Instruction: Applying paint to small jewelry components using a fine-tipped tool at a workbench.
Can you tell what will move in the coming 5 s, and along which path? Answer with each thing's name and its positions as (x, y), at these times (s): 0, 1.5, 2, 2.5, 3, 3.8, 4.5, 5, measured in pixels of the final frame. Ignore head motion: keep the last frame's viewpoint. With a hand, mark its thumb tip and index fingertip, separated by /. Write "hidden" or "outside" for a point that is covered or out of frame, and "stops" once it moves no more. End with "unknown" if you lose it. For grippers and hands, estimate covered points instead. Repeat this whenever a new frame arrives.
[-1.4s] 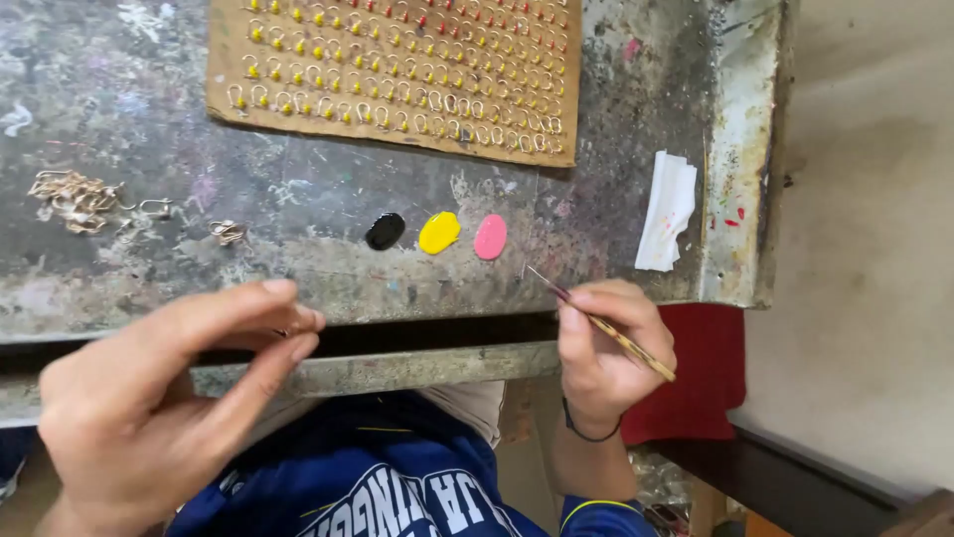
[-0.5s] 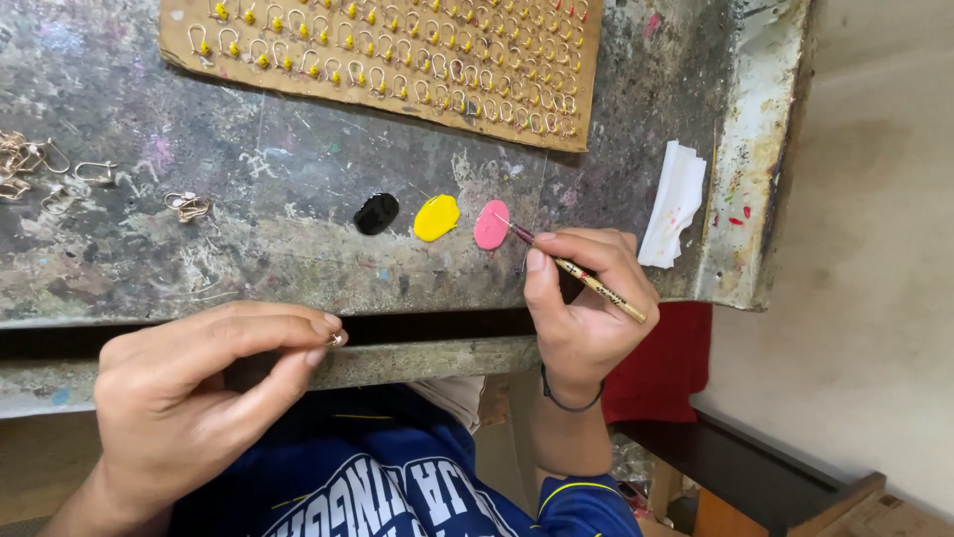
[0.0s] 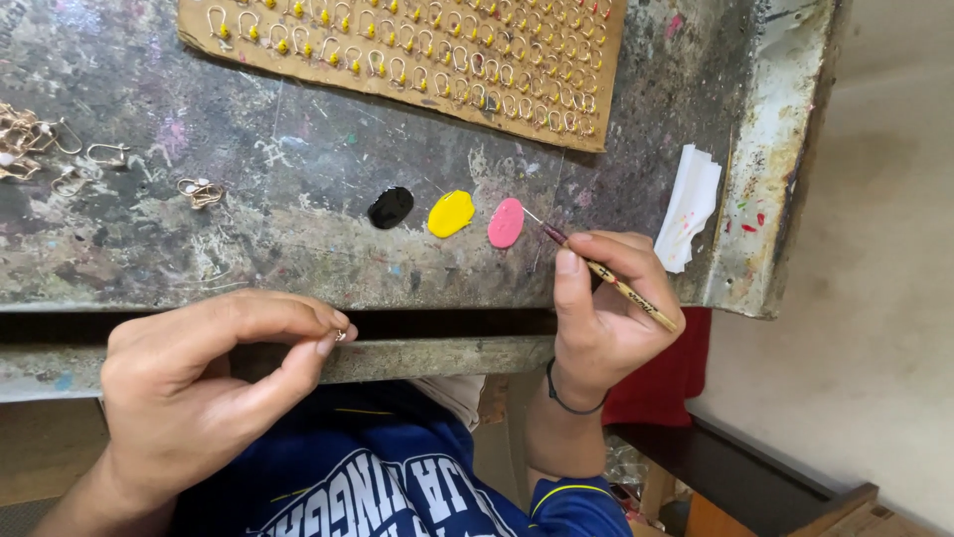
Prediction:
fine-tipped paint tool with patterned yellow handle: (607, 276) (503, 391) (452, 377) (447, 374) stops
right hand: (571, 247)/(576, 243) (476, 382)/(470, 362) (396, 358)/(419, 358) (389, 357)/(412, 355) stops

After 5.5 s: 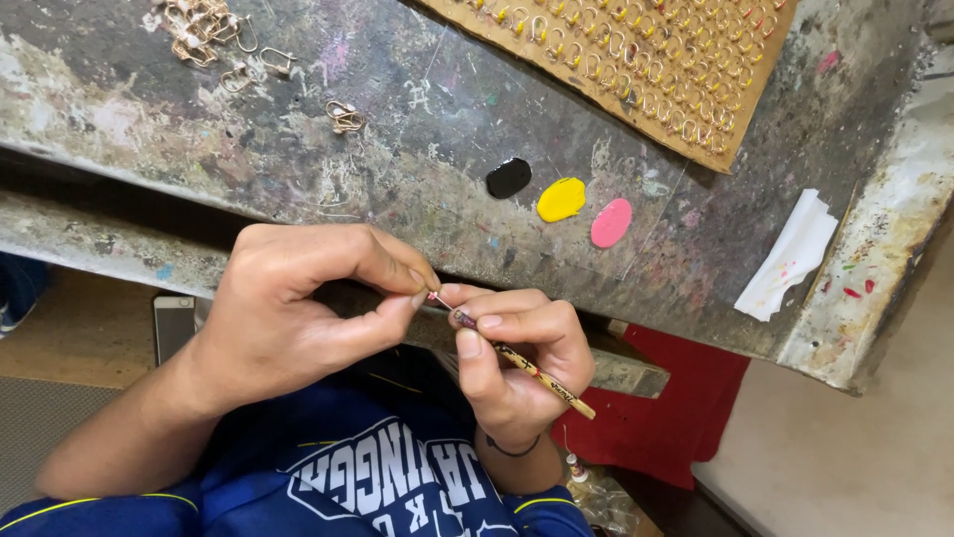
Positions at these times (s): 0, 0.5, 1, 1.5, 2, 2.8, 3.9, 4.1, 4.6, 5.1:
fine-tipped paint tool with patterned yellow handle: (517, 359) (529, 357) (776, 351) (732, 417) (679, 337) (639, 259) (644, 261) (668, 342) (503, 394) (498, 387)
small gold hook earring: (432, 295) (430, 294) (422, 291) (425, 293) (423, 294) (423, 295) (423, 302) (420, 305) (398, 332) (398, 328)
left hand: (423, 287)/(410, 302) (420, 285)/(411, 296) (408, 285)/(400, 297) (412, 288)/(409, 298) (411, 287)/(408, 297) (409, 291)/(402, 301) (406, 293)/(406, 310) (402, 299)/(403, 308) (372, 326)/(361, 336) (381, 330)/(364, 330)
right hand: (466, 329)/(489, 330) (480, 332)/(506, 327) (770, 292)/(781, 308) (742, 346)/(748, 325) (656, 287)/(665, 265) (596, 217)/(597, 224) (601, 226)/(610, 220) (623, 293)/(640, 292) (446, 361)/(477, 364) (438, 355)/(467, 360)

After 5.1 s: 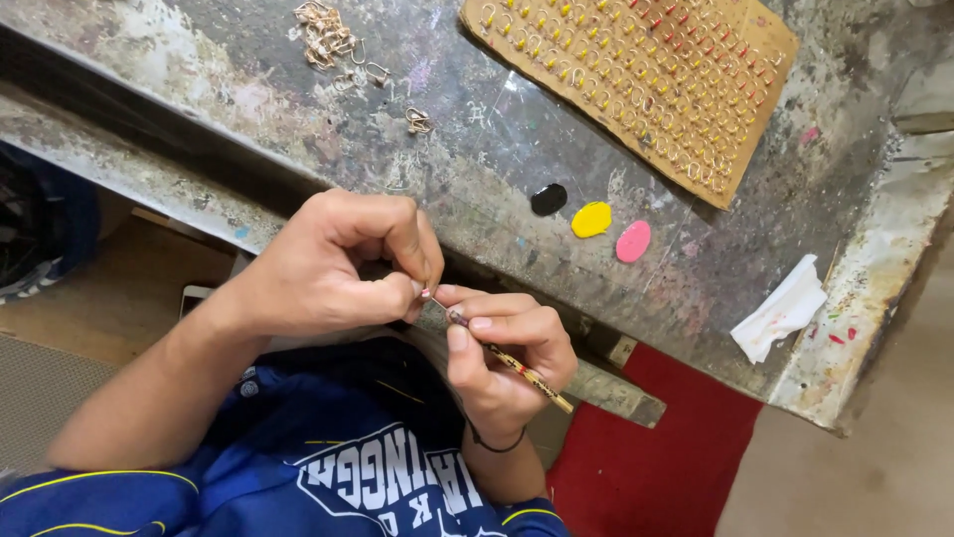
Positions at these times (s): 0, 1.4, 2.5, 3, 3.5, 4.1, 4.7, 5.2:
fine-tipped paint tool with patterned yellow handle: (504, 358) (499, 353) (497, 352) (495, 352) (494, 352) (771, 406) (793, 425) (676, 301)
small gold hook earring: (425, 294) (422, 292) (422, 291) (420, 291) (419, 290) (429, 282) (438, 257) (449, 266)
left hand: (410, 295)/(398, 289) (406, 287)/(400, 285) (401, 287)/(395, 285) (400, 285)/(396, 287) (399, 285)/(391, 286) (419, 277)/(408, 274) (425, 253)/(421, 259) (440, 265)/(420, 272)
right hand: (455, 325)/(479, 331) (449, 321)/(474, 328) (448, 323)/(473, 329) (445, 323)/(470, 326) (443, 322)/(468, 325) (770, 349)/(771, 368) (784, 368)/(798, 373) (641, 259)/(647, 265)

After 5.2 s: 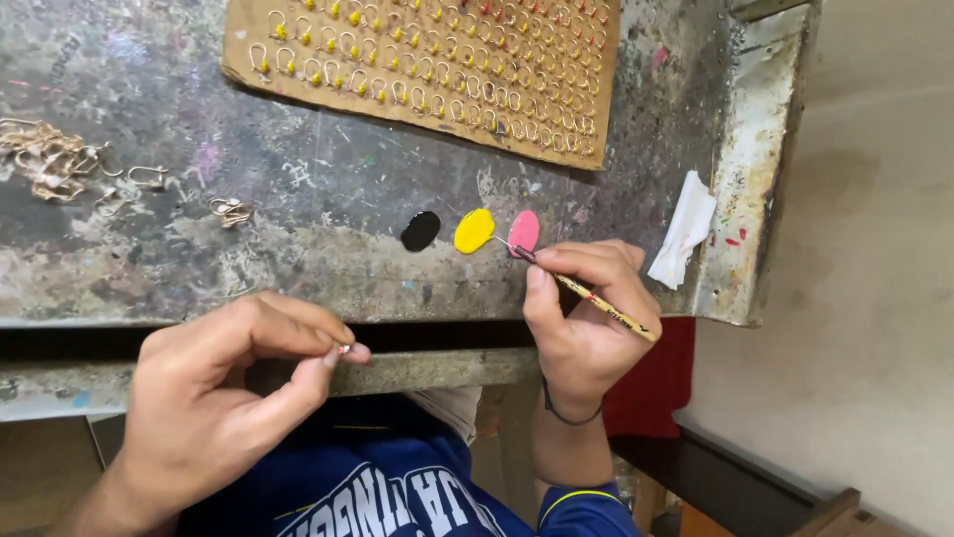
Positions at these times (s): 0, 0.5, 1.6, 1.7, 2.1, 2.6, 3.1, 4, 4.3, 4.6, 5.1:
fine-tipped paint tool with patterned yellow handle: (583, 292) (577, 284) (438, 400) (437, 398) (436, 399) (437, 396) (439, 397) (493, 400) (575, 305) (573, 289) (579, 292)
right hand: (538, 258)/(546, 265) (535, 255)/(543, 259) (391, 382)/(423, 382) (390, 380)/(422, 382) (390, 379)/(422, 381) (388, 379)/(419, 379) (390, 378)/(422, 380) (449, 378)/(479, 380) (531, 270)/(536, 272) (528, 258)/(532, 261) (539, 262)/(545, 262)

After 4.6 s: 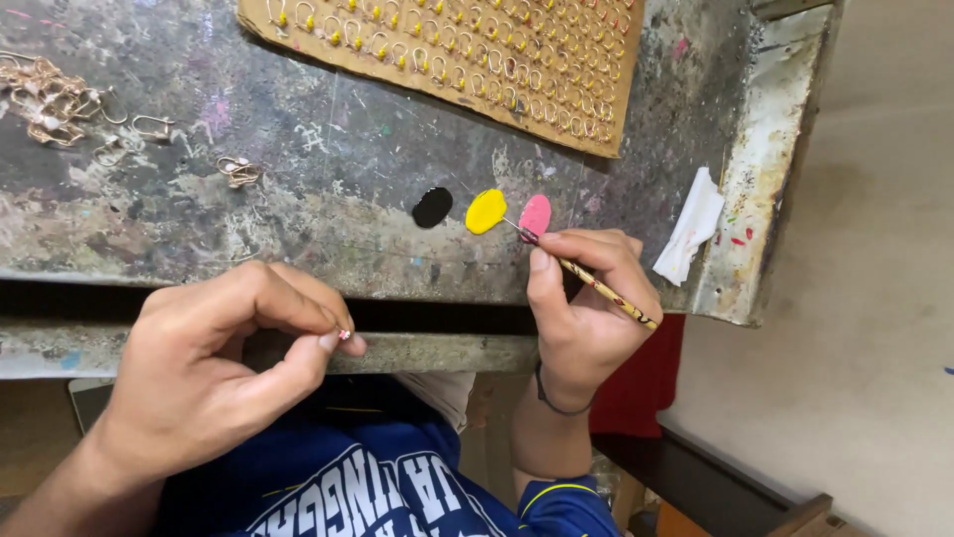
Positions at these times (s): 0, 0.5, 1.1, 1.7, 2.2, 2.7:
fine-tipped paint tool with patterned yellow handle: (586, 277) (592, 281) (452, 377) (447, 377) (444, 376) (644, 356)
left hand: (330, 336)/(319, 343) (328, 335)/(322, 343) (331, 337)/(317, 351) (328, 338)/(314, 352) (328, 339)/(314, 350) (319, 342)/(304, 360)
right hand: (542, 243)/(546, 247) (553, 249)/(559, 249) (400, 355)/(427, 361) (394, 358)/(422, 360) (392, 357)/(420, 359) (629, 290)/(642, 306)

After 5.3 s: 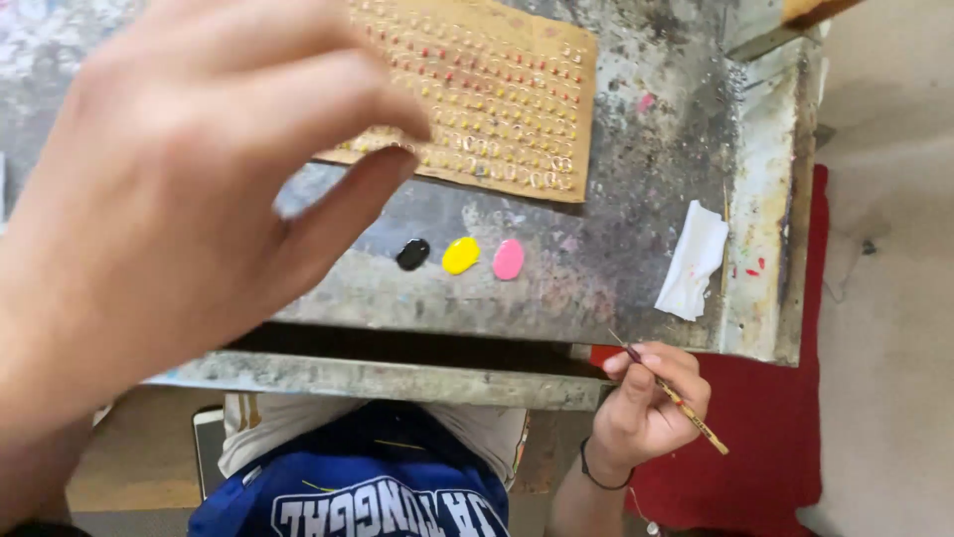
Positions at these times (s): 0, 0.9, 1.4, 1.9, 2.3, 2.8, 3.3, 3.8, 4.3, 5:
fine-tipped paint tool with patterned yellow handle: (672, 395) (658, 383) (546, 359) (486, 292) (482, 288) (483, 287) (526, 372) (411, 407) (403, 398) (402, 397)
small gold hook earring: hidden hidden hidden hidden hidden (310, 346) (326, 352) (319, 363) stops
left hand: (203, 143)/(188, 149) (233, 224)/(252, 234) (280, 332)/(292, 337) (276, 323)/(298, 345) (276, 328)/(289, 346) (307, 350)/(302, 343) (313, 356)/(321, 357) (308, 360)/(300, 368) (306, 360)/(296, 373) (310, 359)/(297, 375)
right hand: (644, 367)/(650, 365) (638, 356)/(647, 360) (512, 332)/(517, 329) (456, 267)/(453, 272) (453, 263)/(449, 268) (454, 261)/(452, 267) (491, 346)/(508, 341) (369, 389)/(390, 390) (362, 384)/(382, 384) (358, 385)/(378, 381)

